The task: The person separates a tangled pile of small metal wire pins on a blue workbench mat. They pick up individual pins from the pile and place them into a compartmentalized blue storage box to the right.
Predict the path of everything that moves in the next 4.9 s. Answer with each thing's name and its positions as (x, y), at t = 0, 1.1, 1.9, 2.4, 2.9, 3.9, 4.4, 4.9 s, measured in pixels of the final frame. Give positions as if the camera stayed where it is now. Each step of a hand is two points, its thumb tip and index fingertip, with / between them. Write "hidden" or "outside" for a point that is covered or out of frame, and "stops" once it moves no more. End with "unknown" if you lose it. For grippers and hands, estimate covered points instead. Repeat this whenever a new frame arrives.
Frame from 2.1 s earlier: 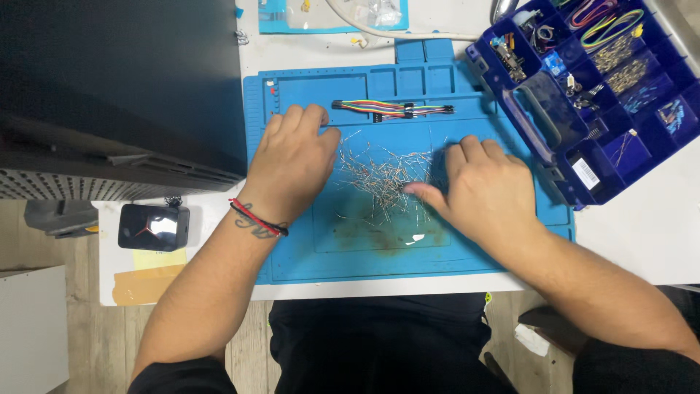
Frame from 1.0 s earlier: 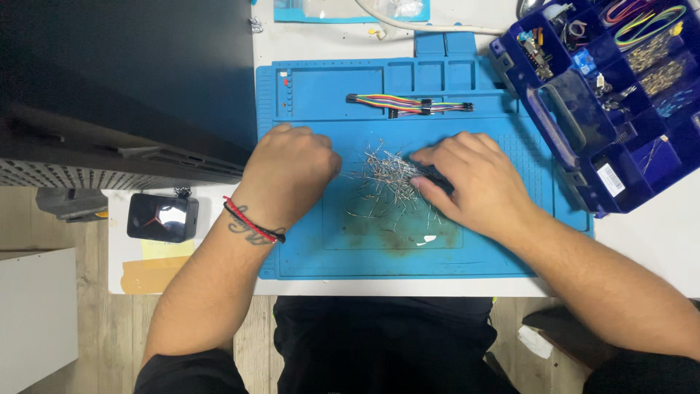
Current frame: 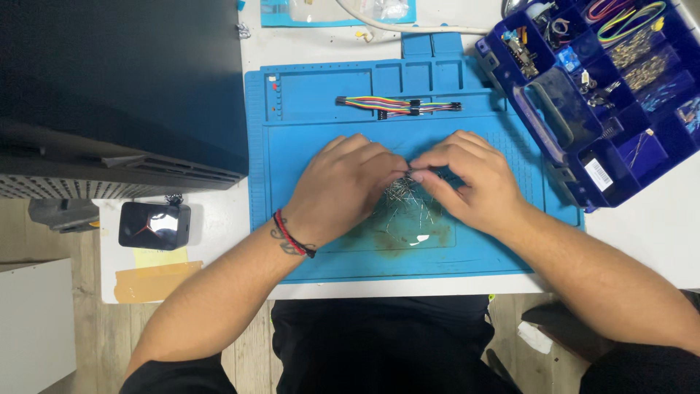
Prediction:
small metal wire pin: (409, 172) (570, 119) (684, 25) hidden hidden hidden hidden hidden
left hand: (400, 172)/(403, 172) (407, 178)/(398, 165) (365, 188)/(338, 182) (353, 225)/(361, 176) (366, 175)/(354, 192) (401, 177)/(401, 175) (404, 175)/(406, 170) (408, 177)/(411, 173)
right hand: (414, 170)/(413, 167) (591, 120)/(571, 117) (687, 37)/(687, 16) (566, 83)/(564, 68) (406, 194)/(402, 168) (412, 174)/(411, 171) (417, 165)/(417, 164) (417, 164)/(417, 168)

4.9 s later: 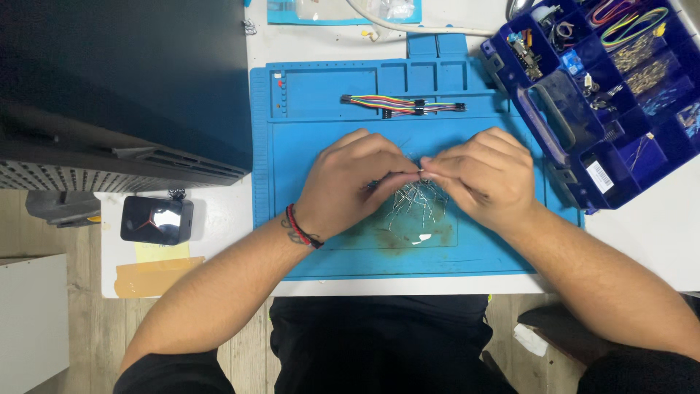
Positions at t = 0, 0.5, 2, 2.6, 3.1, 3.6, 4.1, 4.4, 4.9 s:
small metal wire pin: (421, 171) (421, 175) (423, 182) (424, 179) (425, 180) (417, 164) (397, 143) (400, 145) (414, 158)
left hand: (413, 175)/(417, 172) (413, 173)/(415, 174) (420, 182)/(421, 177) (417, 181)/(422, 180) (415, 178)/(418, 180) (401, 163)/(398, 162) (391, 146)/(398, 137) (394, 149)/(398, 144) (404, 162)/(411, 154)
right hand: (422, 163)/(422, 167) (425, 166)/(427, 172) (424, 180)/(431, 180) (425, 173)/(429, 176) (426, 172)/(434, 176) (432, 167)/(434, 165) (404, 184)/(398, 178) (401, 186)/(398, 184) (421, 164)/(420, 161)

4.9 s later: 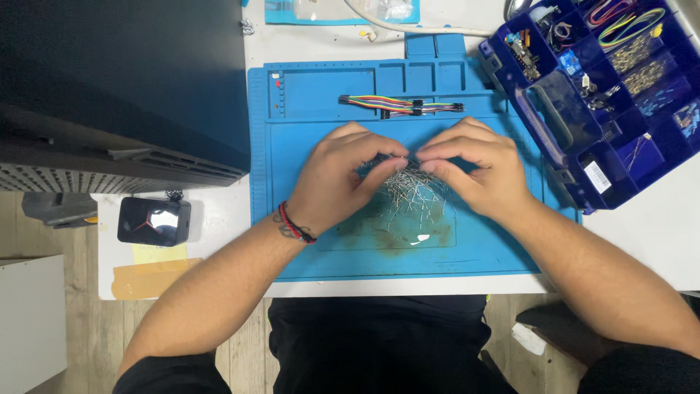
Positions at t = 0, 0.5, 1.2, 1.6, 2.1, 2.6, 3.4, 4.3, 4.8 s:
small metal wire pin: (412, 159) (420, 167) (419, 168) (416, 172) (419, 172) (420, 173) (419, 171) (422, 175) (434, 170)
left hand: (402, 162)/(410, 154) (412, 170)/(414, 163) (411, 174)/(416, 173) (406, 173)/(413, 173) (410, 173)/(406, 177) (412, 176)/(407, 182) (405, 169)/(417, 162) (410, 178)/(426, 171) (410, 175)/(421, 167)
right hand: (420, 164)/(418, 161) (421, 162)/(424, 161) (422, 163)/(426, 161) (419, 169)/(422, 170) (424, 169)/(425, 168) (423, 170)/(424, 169) (420, 166)/(421, 166) (423, 173)/(425, 170) (447, 170)/(444, 173)

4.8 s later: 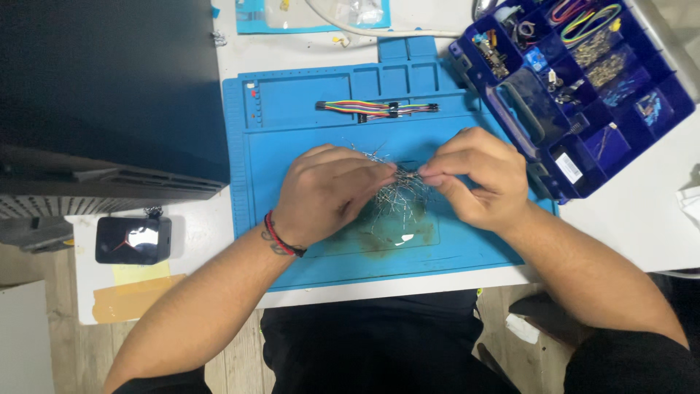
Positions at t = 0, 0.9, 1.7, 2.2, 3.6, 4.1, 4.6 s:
small metal wire pin: (409, 172) (629, 54) hidden hidden hidden hidden hidden
left hand: (386, 179)/(397, 170) (392, 181)/(392, 179) (369, 189)/(380, 170) (375, 182)/(367, 179) (378, 172)/(384, 167) (386, 177)/(388, 174) (391, 182)/(388, 184)
right hand: (422, 171)/(420, 174) (647, 45)/(638, 60) (544, 91)/(547, 102) (393, 196)/(397, 169) (394, 173)/(395, 170) (399, 173)/(398, 174) (399, 183)/(405, 180)

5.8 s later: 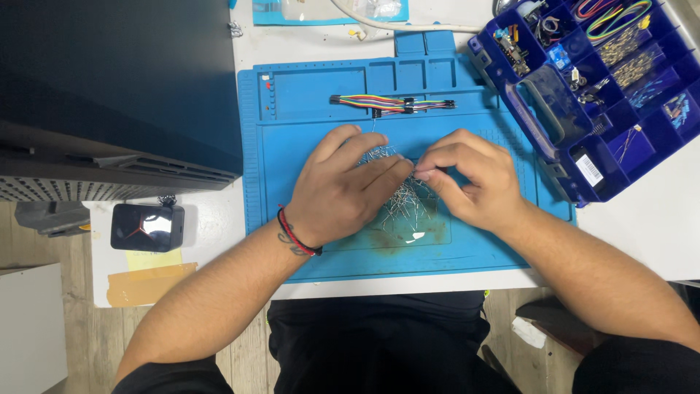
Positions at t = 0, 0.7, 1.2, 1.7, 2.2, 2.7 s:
right hand: (418, 167)/(419, 171) (417, 169)/(419, 167) (415, 172)/(414, 177) (417, 170)/(416, 173) (403, 191)/(411, 144) (398, 194)/(404, 149)

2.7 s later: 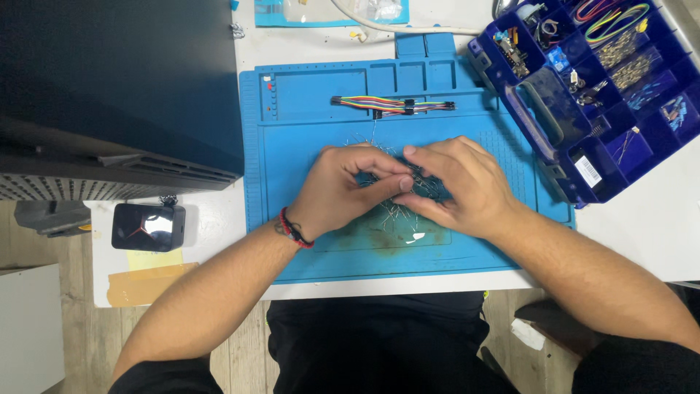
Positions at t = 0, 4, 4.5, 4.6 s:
left hand: (407, 182)/(411, 178) (345, 164)/(338, 171) (353, 166)/(347, 172) (356, 166)/(348, 170)

